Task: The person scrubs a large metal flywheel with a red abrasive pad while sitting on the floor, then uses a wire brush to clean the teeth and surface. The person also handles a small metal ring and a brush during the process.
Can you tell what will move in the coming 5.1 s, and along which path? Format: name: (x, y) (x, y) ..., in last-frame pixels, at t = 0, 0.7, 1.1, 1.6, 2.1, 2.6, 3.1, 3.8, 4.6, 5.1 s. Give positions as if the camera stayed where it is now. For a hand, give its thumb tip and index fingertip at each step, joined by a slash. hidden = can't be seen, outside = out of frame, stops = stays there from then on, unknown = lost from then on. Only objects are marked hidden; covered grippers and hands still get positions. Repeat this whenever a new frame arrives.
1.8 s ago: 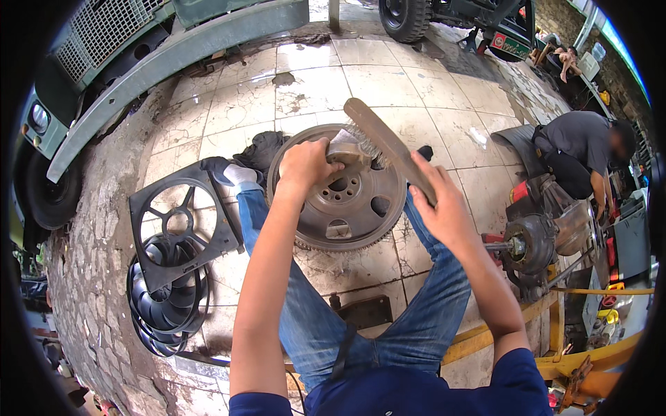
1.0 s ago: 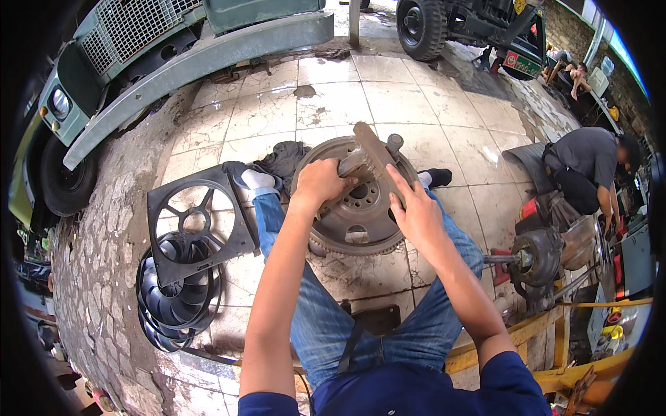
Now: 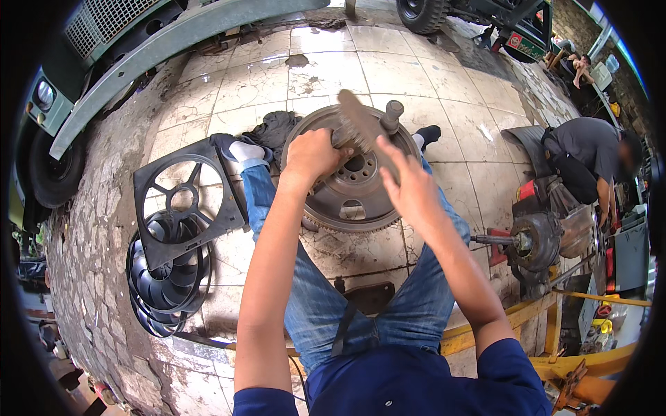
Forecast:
wooden-handled wire brush: (369, 129) (368, 125) (356, 130) (366, 127) (375, 122) (362, 127) (366, 129) (359, 128) (351, 130) (373, 120)
right hand: (383, 171)/(381, 137) (379, 164)/(379, 130) (375, 164)/(375, 129) (378, 165)/(380, 133) (382, 158)/(387, 128) (379, 167)/(379, 133) (383, 168)/(380, 133) (378, 166)/(375, 132) (370, 165)/(369, 131) (378, 158)/(379, 125)

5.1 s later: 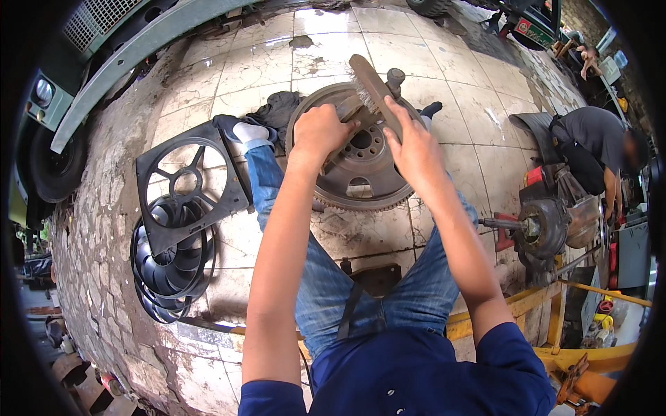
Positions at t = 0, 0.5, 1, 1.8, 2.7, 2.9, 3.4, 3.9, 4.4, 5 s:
wooden-handled wire brush: (379, 96) (359, 105) (370, 100) (379, 98) (366, 110) (365, 104) (377, 98) (336, 120) (326, 138) (375, 100)
metal control arm with ball joint: (352, 111) (347, 113) (349, 114) (345, 116) (336, 122) (334, 118) (343, 113) (342, 107) (342, 112) (346, 117)
left hand: (352, 126)/(328, 123) (350, 125)/(326, 123) (354, 126)/(328, 124) (339, 144)/(331, 137) (332, 143)/(333, 138) (333, 144)/(337, 136) (333, 143)/(340, 139) (331, 143)/(338, 140) (333, 147)/(336, 141) (338, 147)/(341, 140)
right hand: (384, 135)/(385, 102) (376, 138)/(379, 105) (382, 138)/(384, 103) (388, 136)/(394, 102) (374, 151)/(377, 115) (379, 146)/(383, 111) (383, 138)/(388, 105) (361, 159)/(358, 124) (356, 171)/(350, 135) (376, 146)/(382, 110)

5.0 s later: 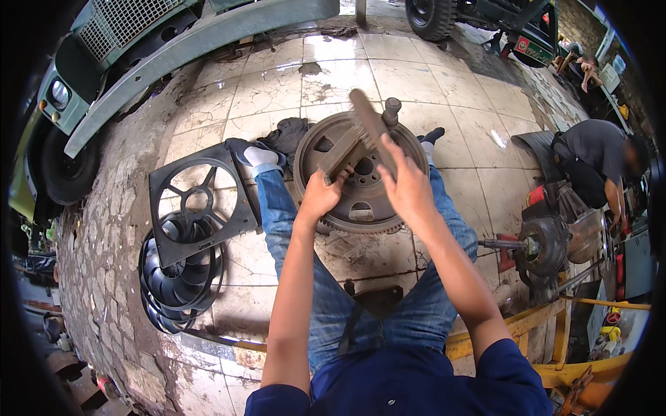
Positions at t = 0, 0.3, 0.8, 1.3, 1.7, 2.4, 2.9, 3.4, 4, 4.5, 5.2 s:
wooden-handled wire brush: (376, 129) (374, 125) (346, 146) (354, 141) (358, 138) (351, 147) (376, 124) (358, 132) (355, 139) (371, 122) (376, 128)
right hand: (377, 172)/(382, 138) (376, 167)/(384, 137) (366, 187)/(367, 154) (370, 184)/(370, 151) (375, 181)/(372, 146) (370, 184)/(366, 149) (380, 160)/(383, 127) (372, 169)/(370, 135) (372, 170)/(370, 138) (379, 161)/(375, 125) (384, 162)/(383, 132)

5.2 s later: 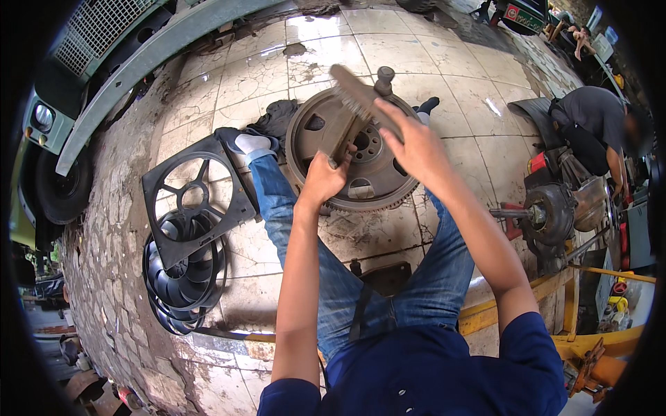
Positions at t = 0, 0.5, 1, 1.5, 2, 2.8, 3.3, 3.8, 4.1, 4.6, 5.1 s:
wooden-handled wire brush: (367, 101) (345, 111) (338, 135) (355, 112) (371, 93) (354, 105) (324, 147) (366, 97) (325, 141) (343, 117) (373, 86)
metal control arm with ball joint: (348, 124) (332, 124) (341, 118) (343, 122) (347, 122) (340, 122) (345, 122) stops
left hand: (347, 156)/(349, 147) (332, 145)/(331, 138) (339, 149)/(338, 139) (342, 152)/(339, 144) (343, 151)/(338, 145) (339, 149)/(334, 146) (344, 156)/(339, 150) (342, 152)/(336, 148) stops
right hand: (379, 136)/(375, 104) (362, 142)/(358, 110) (369, 168)/(360, 133) (373, 147)/(368, 113) (380, 130)/(378, 97) (369, 140)/(366, 107) (364, 174)/(349, 138) (376, 137)/(372, 104) (359, 173)/(349, 136) (365, 154)/(357, 117) (384, 128)/(380, 94)

